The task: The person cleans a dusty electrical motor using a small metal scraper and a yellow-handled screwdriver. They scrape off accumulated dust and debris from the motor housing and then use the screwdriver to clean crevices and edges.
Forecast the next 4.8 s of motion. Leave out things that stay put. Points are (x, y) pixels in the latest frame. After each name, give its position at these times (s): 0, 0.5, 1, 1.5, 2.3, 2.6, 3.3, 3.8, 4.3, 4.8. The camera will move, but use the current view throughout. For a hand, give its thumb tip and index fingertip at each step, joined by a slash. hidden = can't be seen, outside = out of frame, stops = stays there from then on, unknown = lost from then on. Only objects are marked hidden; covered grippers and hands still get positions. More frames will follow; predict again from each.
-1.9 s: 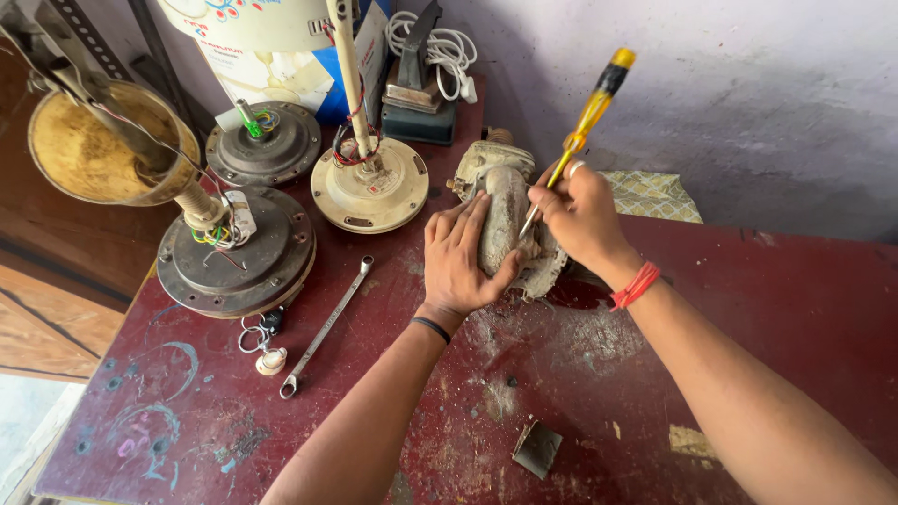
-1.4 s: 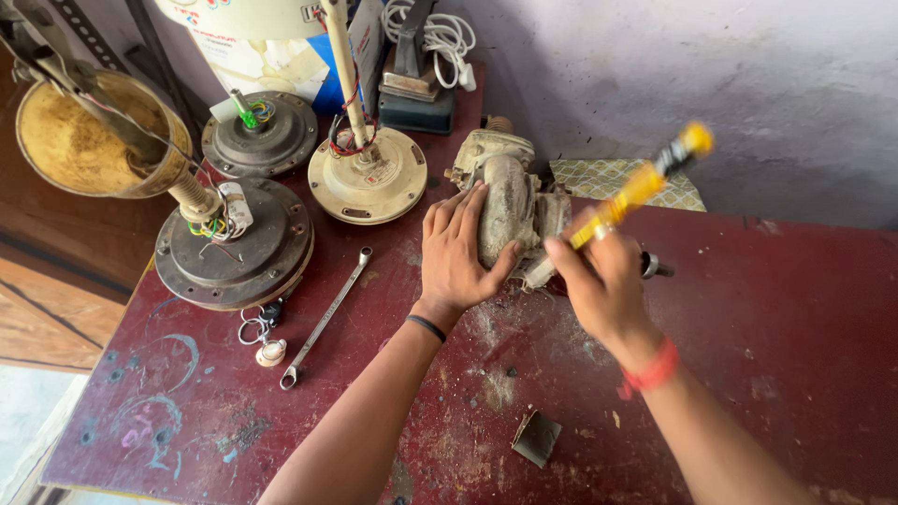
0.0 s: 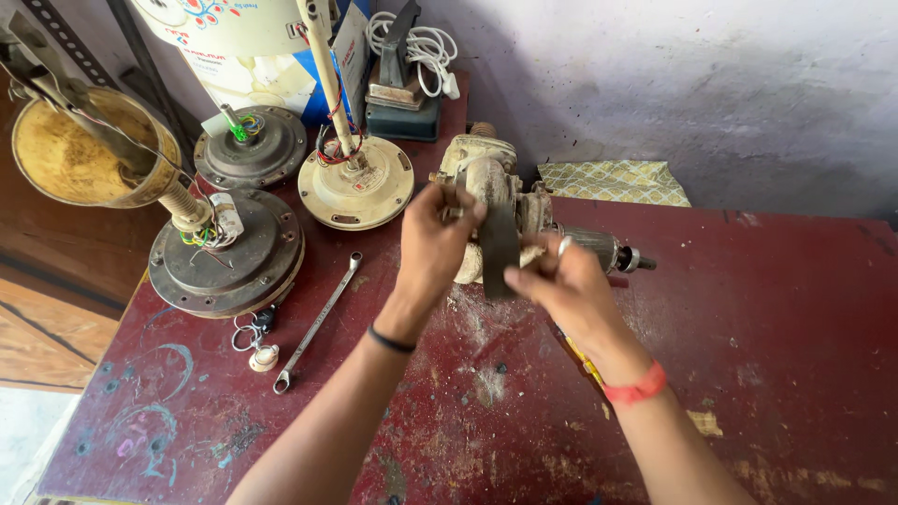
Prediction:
dark sandpaper strip: (497, 250) (484, 165) (485, 160) hidden hidden (476, 167) hidden hidden hidden hidden
left hand: (482, 202)/(474, 198) (472, 220)/(458, 141) (480, 183)/(484, 155) (494, 143)/(480, 128) (439, 155)/(435, 139) (440, 161)/(446, 147) (440, 162)/(446, 157) (440, 163)/(444, 158) stops
right hand: (509, 264)/(513, 244) (491, 216)/(503, 170) (473, 212)/(496, 167) (483, 204)/(478, 175) (464, 170)/(486, 160) (472, 173)/(486, 151) (440, 203)/(504, 161) (419, 193)/(492, 152) (422, 186)/(479, 149) (437, 179)/(484, 159)

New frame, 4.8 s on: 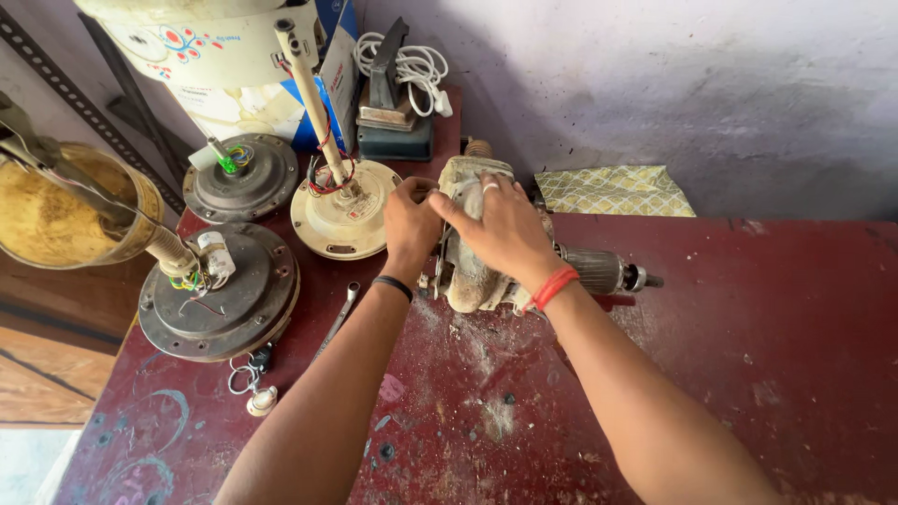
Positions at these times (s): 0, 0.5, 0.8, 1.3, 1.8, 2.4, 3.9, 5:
dark sandpaper strip: hidden hidden hidden hidden hidden (483, 208) (490, 227) (482, 199)
right hand: (433, 225)/(481, 194) (423, 262)/(490, 184) (417, 251)/(496, 191) (429, 285)/(485, 192) (506, 248)/(491, 199) (478, 225)/(490, 191) (459, 217)/(497, 180) (471, 212)/(499, 217)

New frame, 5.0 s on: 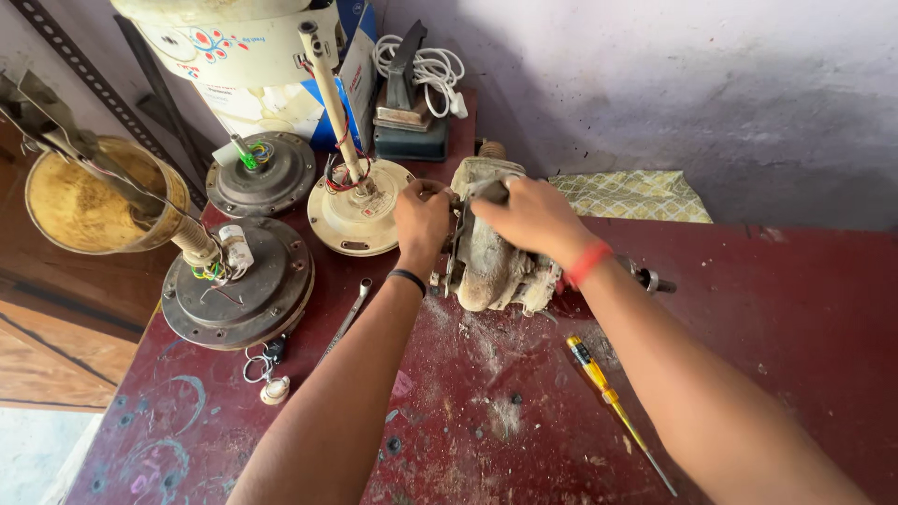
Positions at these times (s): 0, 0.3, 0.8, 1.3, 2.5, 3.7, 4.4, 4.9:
dark sandpaper strip: (490, 196) (485, 185) (489, 203) (480, 213) (491, 223) (485, 204) (488, 211) (482, 242)
right hand: (479, 209)/(506, 214) (476, 208)/(508, 225) (482, 214)/(503, 202) (465, 208)/(495, 170) (469, 212)/(511, 176) (483, 201)/(505, 179) (485, 219)/(501, 188) (463, 239)/(494, 196)

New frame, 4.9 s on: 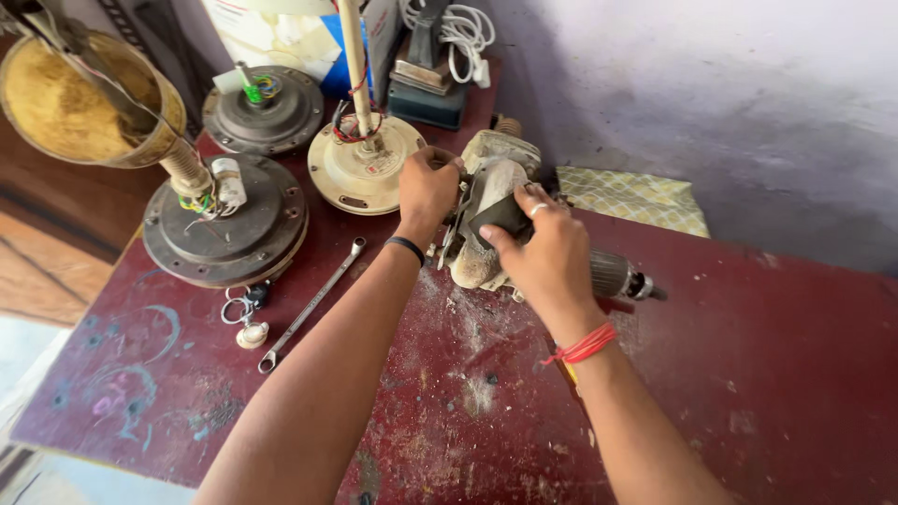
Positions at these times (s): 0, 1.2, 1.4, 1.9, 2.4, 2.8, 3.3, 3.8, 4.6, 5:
dark sandpaper strip: (501, 220) (505, 210) (505, 187) (505, 180) (513, 187) (518, 192) (520, 191) (521, 206) (523, 204) hidden
left hand: (455, 161)/(452, 164) (460, 166)/(455, 170) (461, 168)/(457, 173) (462, 167)/(456, 172) (464, 169)/(462, 164) (539, 270)/(527, 204) (518, 213)/(503, 198) (528, 173)/(518, 170) (508, 161)/(511, 161) (512, 140)/(517, 154)
right hand: (482, 215)/(518, 174) (486, 203)/(529, 178) (491, 196)/(525, 183) (491, 202)/(524, 192) (500, 188)/(526, 183) (550, 226)/(536, 190) (533, 222)/(535, 193) (522, 209)/(531, 163) (510, 172)/(537, 136) (512, 165)/(526, 135)

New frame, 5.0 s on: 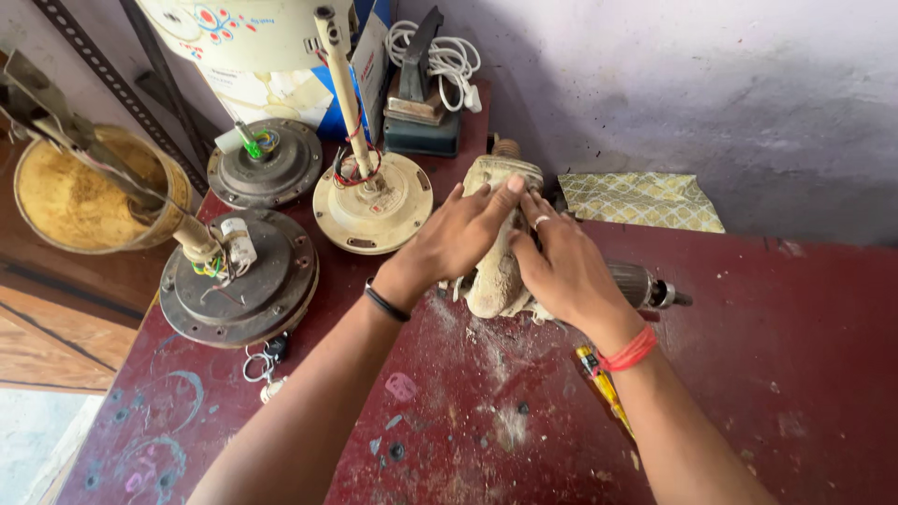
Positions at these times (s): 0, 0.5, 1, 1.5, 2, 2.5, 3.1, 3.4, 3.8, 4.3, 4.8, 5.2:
dark sandpaper strip: hidden hidden hidden hidden (510, 217) (507, 245) (500, 229) (493, 229) (514, 238) (506, 236) (517, 237) (533, 228)
left hand: (506, 168)/(513, 177) (520, 152)/(503, 205) (527, 154)/(512, 206) (533, 183)/(524, 214) (522, 219)/(521, 217) (514, 286)/(495, 240) (526, 299)/(498, 239) (531, 289)/(478, 237) (503, 280)/(507, 221) (504, 262)/(515, 193) (511, 236)/(525, 186) (534, 203)/(525, 215)
right hand: (508, 193)/(521, 159) (514, 196)/(511, 184) (512, 203)/(511, 218) (514, 218)/(520, 239) (497, 241)/(528, 223) (485, 300)/(520, 239) (499, 284)/(515, 216) (487, 272)/(495, 215) (514, 273)/(513, 234) (500, 256)/(519, 195) (503, 245)/(526, 175) (516, 223)/(530, 188)

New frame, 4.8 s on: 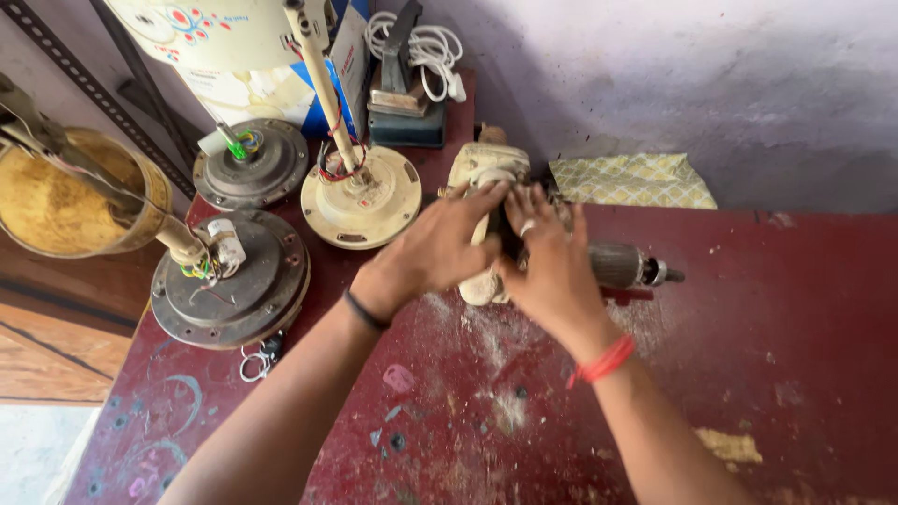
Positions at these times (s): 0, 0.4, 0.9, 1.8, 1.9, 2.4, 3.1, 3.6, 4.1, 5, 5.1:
yellow-handled screwdriver: (598, 381) (598, 381) (598, 381) (598, 381) (598, 381) hidden hidden hidden (608, 396) (558, 115) (540, 111)
dark sandpaper strip: (504, 224) (519, 215) hidden hidden hidden hidden hidden (491, 237) (524, 400) stops
left hand: (495, 223)/(506, 172) (515, 188)/(509, 201) (530, 164)/(513, 181) (503, 186)/(513, 145) (491, 161)/(488, 197) (488, 178)/(491, 174) (475, 168)/(474, 213) (476, 225)/(487, 226) (481, 225)/(468, 175) (440, 196)/(455, 176) (440, 197)/(455, 176)
right hand: (488, 233)/(507, 161) (499, 210)/(512, 174) (492, 205)/(498, 169) (489, 200)/(494, 187) (493, 202)/(498, 182) (491, 197)/(493, 177) (478, 221)/(478, 204) (483, 258)/(475, 229) (627, 433)/(642, 423) (522, 148)/(536, 139) (514, 154)/(528, 144)

